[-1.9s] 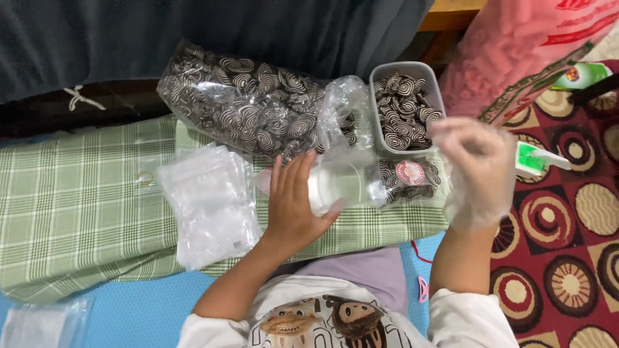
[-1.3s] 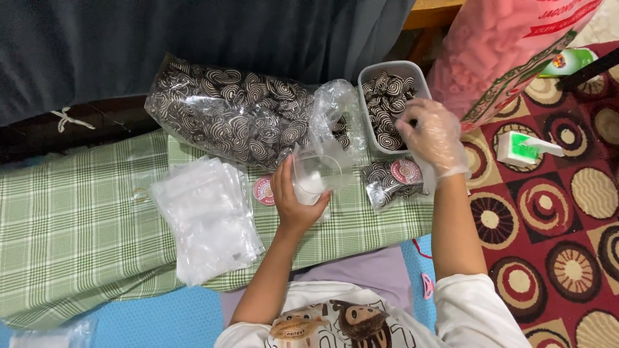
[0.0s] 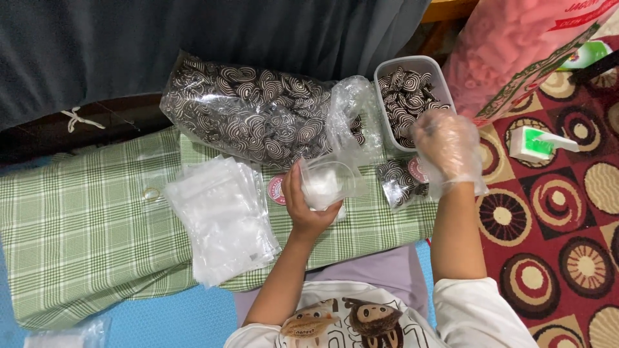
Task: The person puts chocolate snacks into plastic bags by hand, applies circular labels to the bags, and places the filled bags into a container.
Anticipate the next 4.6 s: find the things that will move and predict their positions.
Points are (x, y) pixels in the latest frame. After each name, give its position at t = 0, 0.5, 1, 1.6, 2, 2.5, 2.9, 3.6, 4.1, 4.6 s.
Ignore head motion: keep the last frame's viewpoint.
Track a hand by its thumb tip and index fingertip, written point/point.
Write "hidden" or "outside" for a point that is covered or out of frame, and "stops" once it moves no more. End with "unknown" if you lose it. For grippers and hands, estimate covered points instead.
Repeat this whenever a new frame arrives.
small clear zip bag: (329, 181) (324, 181) (326, 182) (326, 181) (330, 180) (328, 181) (320, 180) (334, 173) (335, 166) (336, 160)
chocolate spiral snack: (418, 130) (331, 181) hidden hidden hidden hidden hidden hidden hidden hidden
chocolate spiral snack: hidden hidden hidden (418, 128) (370, 160) (328, 179) hidden hidden hidden hidden
left hand: (341, 193)/(296, 168) (341, 190)/(296, 168) (341, 190)/(296, 168) (341, 192)/(297, 168) (342, 192)/(297, 168) (341, 191)/(300, 168) (344, 195)/(291, 168) (359, 196)/(312, 134) (333, 177)/(311, 149) (330, 170)/(306, 148)
right hand: (413, 135)/(414, 132) (352, 169)/(348, 163) (414, 143)/(420, 133) (410, 139)/(413, 130) (379, 166)/(379, 159) (337, 166)/(336, 167) (336, 191)/(341, 189) (349, 165)/(362, 184) (338, 162)/(346, 169) (414, 122)/(407, 115)

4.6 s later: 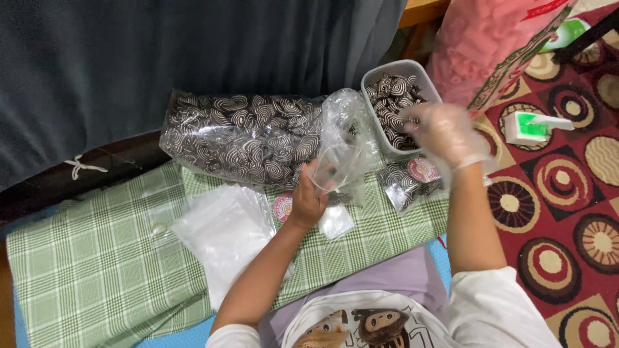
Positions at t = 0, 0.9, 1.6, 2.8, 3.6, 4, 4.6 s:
small clear zip bag: (339, 172) (338, 172) (337, 175) (337, 176) (332, 179) (322, 180) (329, 181)
chocolate spiral snack: hidden hidden hidden (414, 109) (328, 167) hidden hidden
left hand: (333, 182)/(307, 164) (330, 185)/(308, 164) (329, 184)/(303, 171) (324, 183)/(300, 172) (323, 182)/(302, 169) (341, 190)/(295, 171) (324, 188)/(309, 172)
right hand: (409, 125)/(401, 119) (371, 150)/(380, 143) (410, 117)/(402, 105) (406, 120)/(409, 130) (319, 175)/(334, 167) (323, 182)/(317, 178) (336, 180)/(332, 182)

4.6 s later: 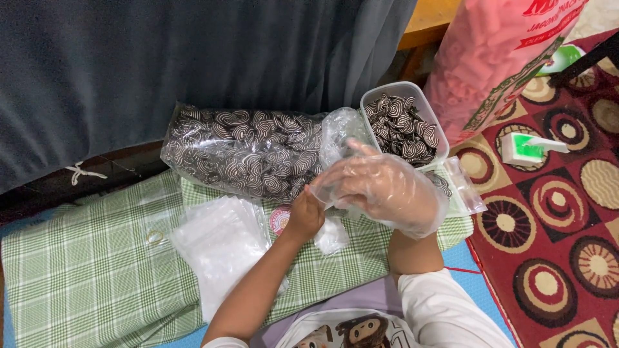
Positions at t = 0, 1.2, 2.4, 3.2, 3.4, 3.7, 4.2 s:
small clear zip bag: (329, 195) (346, 187) stops
chocolate spiral snack: hidden hidden (424, 126) (352, 173) (354, 162) (347, 170) hidden
right hand: (336, 196)/(332, 198) (412, 128)/(416, 120) (435, 124)/(431, 115) (363, 160)/(352, 164) (365, 147)/(356, 151) (355, 158)/(346, 157) (435, 114)/(430, 109)

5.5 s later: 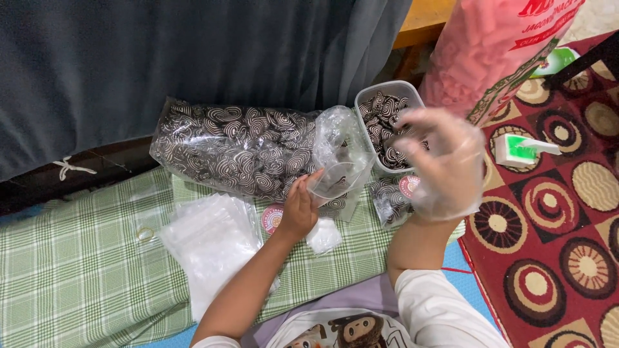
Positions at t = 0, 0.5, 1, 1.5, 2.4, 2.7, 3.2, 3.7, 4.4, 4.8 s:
chocolate spiral snack: hidden hidden hidden (409, 116) (338, 176) (338, 175) (339, 175) (338, 175) hidden hidden
chocolate spiral snack: hidden hidden hidden hidden hidden hidden (408, 120) (415, 123) (339, 179) hidden
right hand: (389, 137)/(394, 119) (399, 128)/(394, 116) (387, 124)/(380, 114) (403, 112)/(405, 107) (403, 121)/(400, 115) (395, 136)/(394, 118) (401, 126)/(399, 122) (420, 125)/(410, 117) (347, 165)/(337, 156) (333, 180)/(337, 179)

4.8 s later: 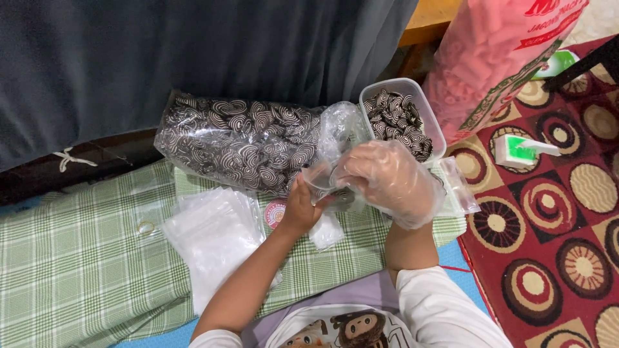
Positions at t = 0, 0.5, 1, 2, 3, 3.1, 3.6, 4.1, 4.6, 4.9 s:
small clear zip bag: (331, 184) (328, 180) (332, 181) (342, 177) (341, 179) (341, 179) (342, 179) (343, 178) (343, 181) (339, 184)
chocolate spiral snack: hidden hidden hidden hidden hidden hidden hidden (410, 120) (390, 141) (360, 160)
left hand: (329, 194)/(303, 175) (344, 200)/(310, 172) (329, 201)/(319, 177) (327, 197)/(316, 178) (328, 197)/(314, 176) (327, 197)/(314, 175) (327, 197)/(315, 176) (329, 197)/(315, 177) (323, 195)/(319, 180) (325, 194)/(320, 179)
right hand: (339, 175)/(343, 174) (335, 163)/(336, 172) (344, 173)/(341, 179) (394, 140)/(395, 117) (389, 129)/(388, 120) (388, 129)/(389, 117) (381, 129)/(394, 125) (410, 121)/(409, 121) (406, 142)/(388, 137) (362, 153)/(363, 154)

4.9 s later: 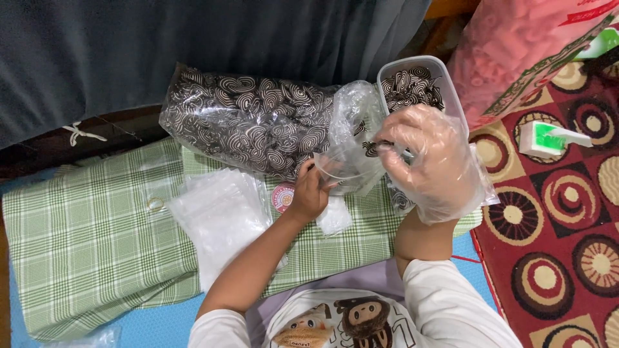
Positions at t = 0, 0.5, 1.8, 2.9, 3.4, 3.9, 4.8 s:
small clear zip bag: (350, 169) (351, 171) (350, 168) (361, 161) (354, 164) (369, 161) (367, 141)
chocolate spiral snack: (375, 148) (364, 155) hidden hidden hidden hidden hidden
chocolate spiral snack: hidden hidden hidden (438, 97) (363, 133) hidden hidden
left hand: (334, 179)/(330, 164) (335, 180)/(330, 164) (339, 187)/(321, 160) (332, 174)/(321, 152) (334, 174)/(323, 150) (331, 180)/(319, 149) (295, 153)/(314, 133)
right hand: (379, 141)/(379, 142) (367, 150)/(383, 146) (371, 166)/(360, 175) (449, 96)/(440, 89) (379, 129)/(364, 126) (402, 152)/(398, 157) (425, 135)/(394, 141)

